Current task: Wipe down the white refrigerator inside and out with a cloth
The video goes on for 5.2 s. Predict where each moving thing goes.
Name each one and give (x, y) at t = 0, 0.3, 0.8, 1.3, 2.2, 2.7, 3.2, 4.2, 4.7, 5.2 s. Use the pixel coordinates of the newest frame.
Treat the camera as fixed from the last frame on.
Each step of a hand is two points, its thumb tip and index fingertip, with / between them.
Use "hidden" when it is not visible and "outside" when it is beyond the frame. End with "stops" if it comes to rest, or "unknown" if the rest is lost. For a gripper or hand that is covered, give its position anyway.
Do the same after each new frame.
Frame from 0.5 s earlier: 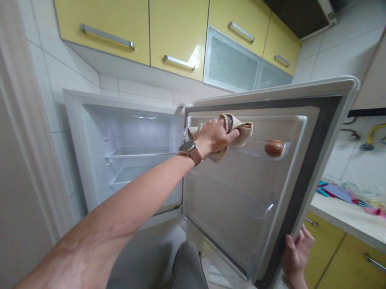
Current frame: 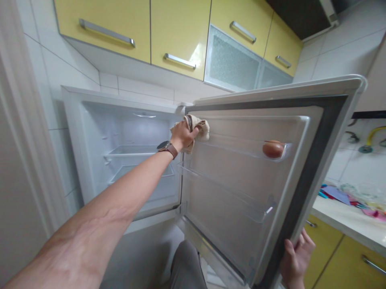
beige patterned cloth: (195, 130) (196, 129) (203, 130) (202, 130) (279, 138) (273, 142) (202, 134) (233, 159) (254, 177) (168, 141)
white refrigerator door: (253, 185) (252, 184) (243, 179) (244, 179) (247, 184) (248, 182) (250, 181) (256, 183) (259, 183) (249, 182)
left hand: (198, 127)/(197, 128) (200, 127)/(199, 127) (212, 130)/(207, 131) (210, 131)/(206, 130) (313, 166)/(315, 149) (267, 170)/(275, 168) (201, 155)/(207, 146) unknown
right hand: (287, 242)/(289, 225) (288, 236)/(289, 221) (292, 209)/(303, 199) (263, 191)/(269, 203) (264, 195)/(266, 209) (265, 195)/(268, 209) (266, 193)/(270, 209) (258, 200)/(266, 217) (259, 201)/(264, 208) (257, 200)/(267, 217)

